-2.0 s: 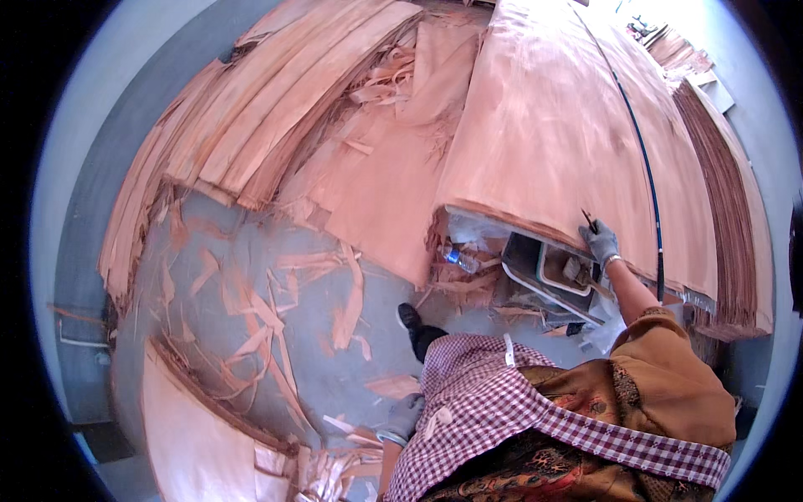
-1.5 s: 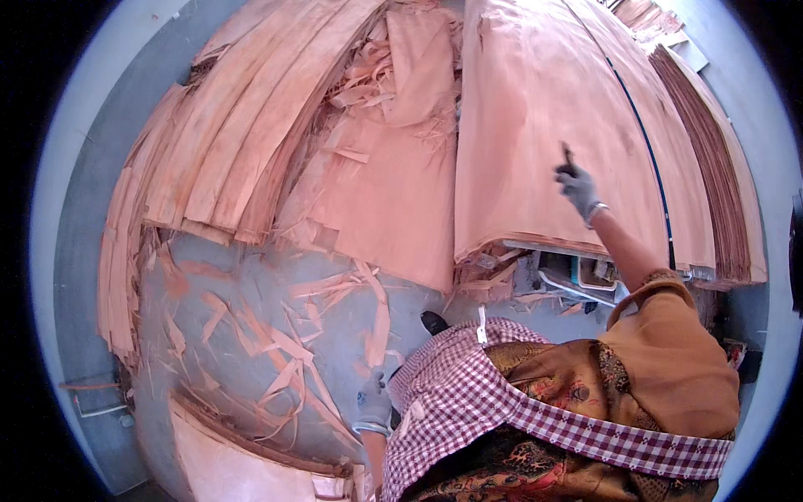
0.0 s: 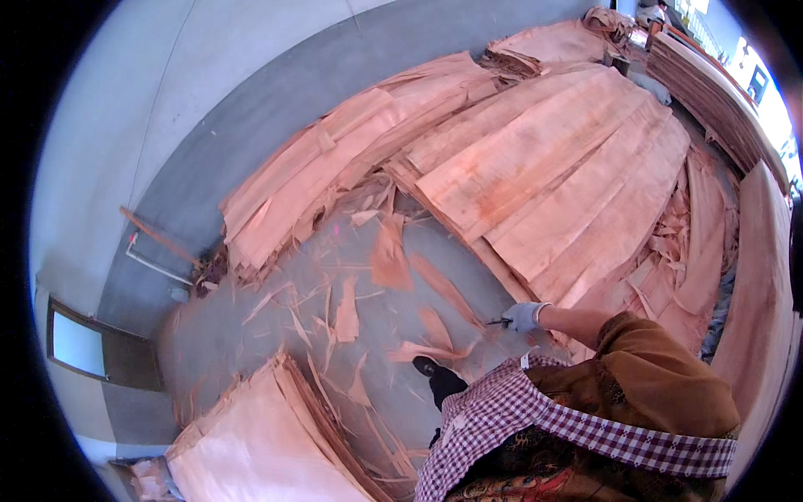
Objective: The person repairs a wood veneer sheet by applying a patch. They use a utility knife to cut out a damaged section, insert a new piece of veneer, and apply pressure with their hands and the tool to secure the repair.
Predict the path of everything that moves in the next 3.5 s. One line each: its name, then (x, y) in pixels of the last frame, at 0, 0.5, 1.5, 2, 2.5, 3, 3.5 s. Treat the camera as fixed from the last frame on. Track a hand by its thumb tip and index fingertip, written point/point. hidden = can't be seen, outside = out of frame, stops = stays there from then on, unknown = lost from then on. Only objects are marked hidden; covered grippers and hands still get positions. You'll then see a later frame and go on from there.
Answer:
black utility knife: (498, 323) (484, 282) (382, 191) (376, 176) (368, 161) (360, 205) (340, 173)
bunch of long veneer strips: (301, 176) (301, 176) (301, 176) (301, 176) (301, 176) (301, 176) (319, 169)
left hand: (435, 446)/(436, 444) (323, 359)/(325, 356) (279, 248)/(284, 249) (282, 210)/(286, 211) (289, 186)/(290, 190) (300, 178)/(295, 169) (288, 171)/(286, 173)
right hand: (511, 329)/(511, 327) (486, 298)/(488, 295) (384, 195)/(386, 198) (377, 181)/(376, 181) (365, 167)/(364, 168) (356, 208)/(353, 209) (339, 173)/(337, 176)

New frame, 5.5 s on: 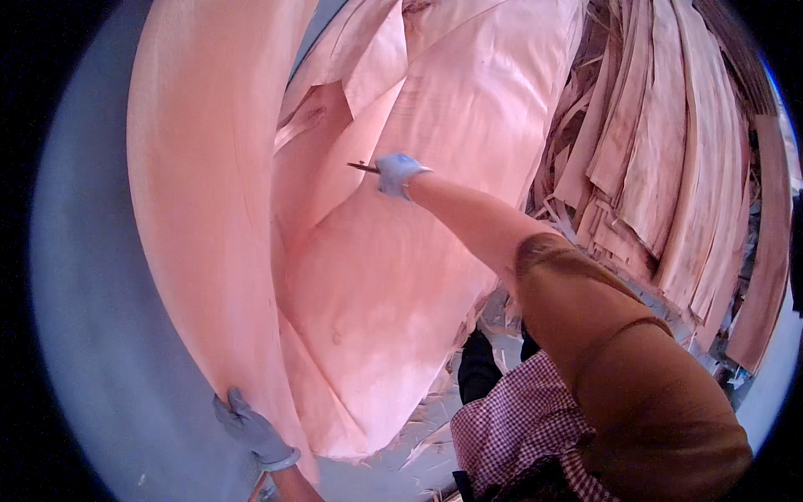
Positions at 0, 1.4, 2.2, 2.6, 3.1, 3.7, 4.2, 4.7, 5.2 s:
black utility knife: (365, 167) hidden (508, 181) (574, 172) (700, 243) hidden hidden hidden hidden
thin veneer sheet with a dark knot: (439, 188) (487, 129) (440, 183) (480, 186) (571, 217) hidden hidden hidden hidden
bunch of long veneer strips: (213, 188) (208, 141) (244, 171) (305, 173) (373, 176) (373, 176) (373, 176) hidden hidden
left hand: (232, 394)/(214, 393) (219, 400)/(211, 397) (246, 399)/(231, 389) (272, 359)/(249, 359) (454, 338)/(409, 310) outside/(301, 480) unknown
right hand: (384, 187)/(377, 179) (559, 376)/(552, 370) (496, 196)/(486, 188) (556, 194)/(546, 186) (675, 261)/(665, 245) unknown

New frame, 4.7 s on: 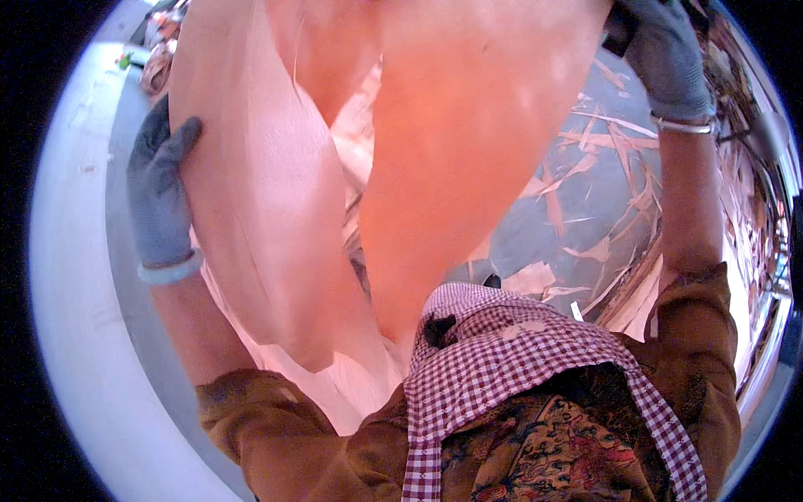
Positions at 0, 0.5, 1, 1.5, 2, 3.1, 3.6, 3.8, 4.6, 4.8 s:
black utility knife: (617, 31) (636, 24) (651, 43) outside (718, 25) hidden hidden hidden hidden hidden
thin veneer sheet with a dark knot: (420, 125) outside outside outside (685, 17) hidden hidden hidden hidden hidden
left hand: (195, 126)/(190, 99) outside outside outside outside outside unknown
right hand: outside (619, 16)/(613, 7) (635, 42)/(634, 38) outside (714, 20)/(713, 20) unknown

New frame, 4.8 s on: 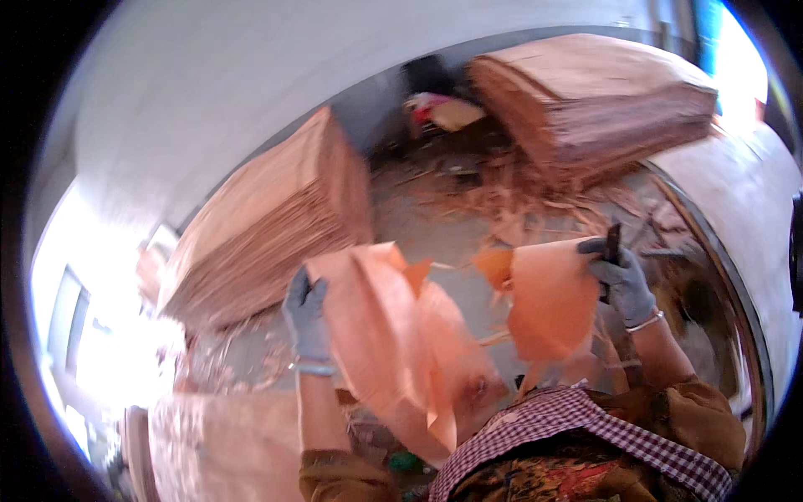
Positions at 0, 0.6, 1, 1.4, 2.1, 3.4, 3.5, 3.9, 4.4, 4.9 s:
black utility knife: (612, 247) (376, 186) (321, 195) (299, 166) (212, 221) hidden hidden hidden hidden (220, 358)
thin veneer sheet with a dark knot: (552, 295) (355, 227) (309, 230) (290, 209) (218, 260) (196, 264) (194, 265) (194, 262) (173, 262) (205, 389)
wide ragged veneer piece: (395, 339) (276, 322) (261, 296) (251, 256) (181, 304) stops
left hand: (322, 287)/(314, 270) (204, 306)/(200, 299) (206, 283)/(203, 277) (200, 237)/(194, 237) (216, 411)/(215, 413) (230, 435)/(224, 441) (231, 437)/(226, 444) (244, 455)/(238, 462) (224, 394)/(220, 400) (220, 374)/(224, 384)
right hand: (593, 263)/(584, 246) (370, 204)/(363, 200) (317, 210)/(313, 207) (296, 176)/(293, 171) (215, 236)/(212, 233) unknown

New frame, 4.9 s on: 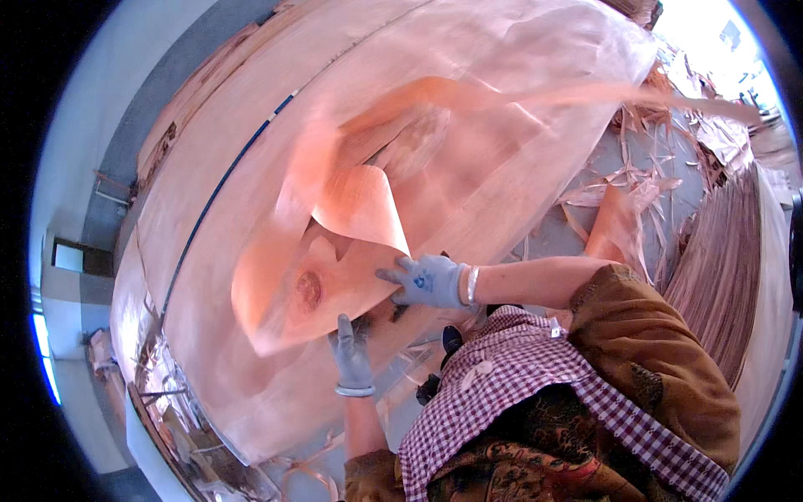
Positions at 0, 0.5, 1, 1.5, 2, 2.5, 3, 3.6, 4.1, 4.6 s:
black utility knife: (400, 309) (463, 204) (505, 164) (559, 72) (466, 102) (449, 36) (495, 144) (493, 159) (490, 162) (402, 169)
thin veneer sheet with a dark knot: (333, 251) (299, 280) (331, 222) (297, 168) (316, 232) (307, 147) (355, 230) (333, 247) (369, 229) (370, 222)
left hand: (342, 320)/(340, 303) (219, 395)/(216, 386) (270, 355)/(273, 348) (218, 393)/(222, 387) (257, 338)/(284, 331) (236, 303)/(240, 297) (277, 345)/(282, 344) (260, 345)/(267, 350) (390, 225)/(365, 202) (398, 232)/(376, 208)
right hand: (416, 298)/(395, 294) (478, 223)/(448, 205) (492, 194)/(495, 175) (573, 84)/(556, 65) (468, 123)/(462, 109) (467, 43)/(462, 37) (505, 139)/(495, 134) (507, 152)/(497, 150) (504, 156)/(497, 155) (410, 176)/(418, 175)

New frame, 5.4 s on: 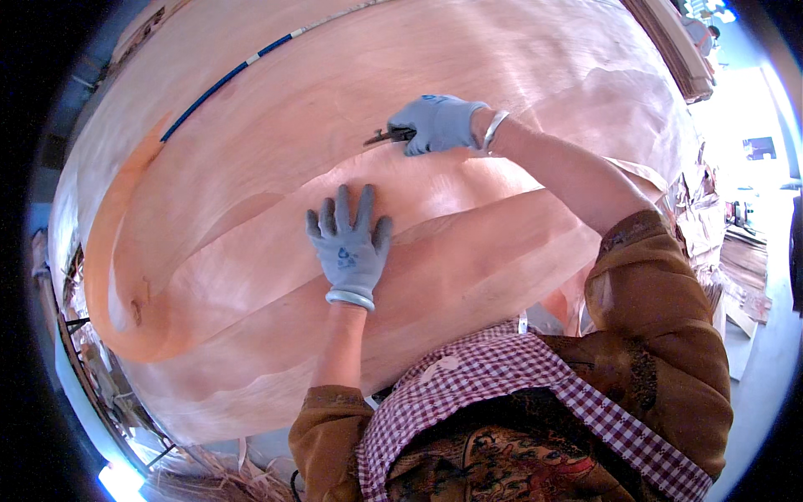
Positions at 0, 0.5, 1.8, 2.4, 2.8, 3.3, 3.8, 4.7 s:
black utility knife: (389, 136) (488, 191) (400, 167) (262, 278) (342, 251) (484, 167) (338, 167) (358, 164)
thin veneer sheet with a dark knot: (358, 201) (367, 201) (267, 250) (252, 264) stops
left hand: (384, 221)/(366, 193) (385, 222)/(373, 189) (224, 297)/(204, 287) (227, 298)/(206, 288) (300, 236)/(285, 207) (341, 228)/(336, 201) (340, 220)/(328, 194) (346, 228)/(335, 201)
right hand: (407, 156)/(402, 145) (492, 187)/(484, 173) (410, 176)/(413, 168) (285, 277)/(285, 271) (364, 244)/(362, 239) (506, 167)/(503, 160) (363, 170)/(366, 160) (393, 160)/(388, 156)

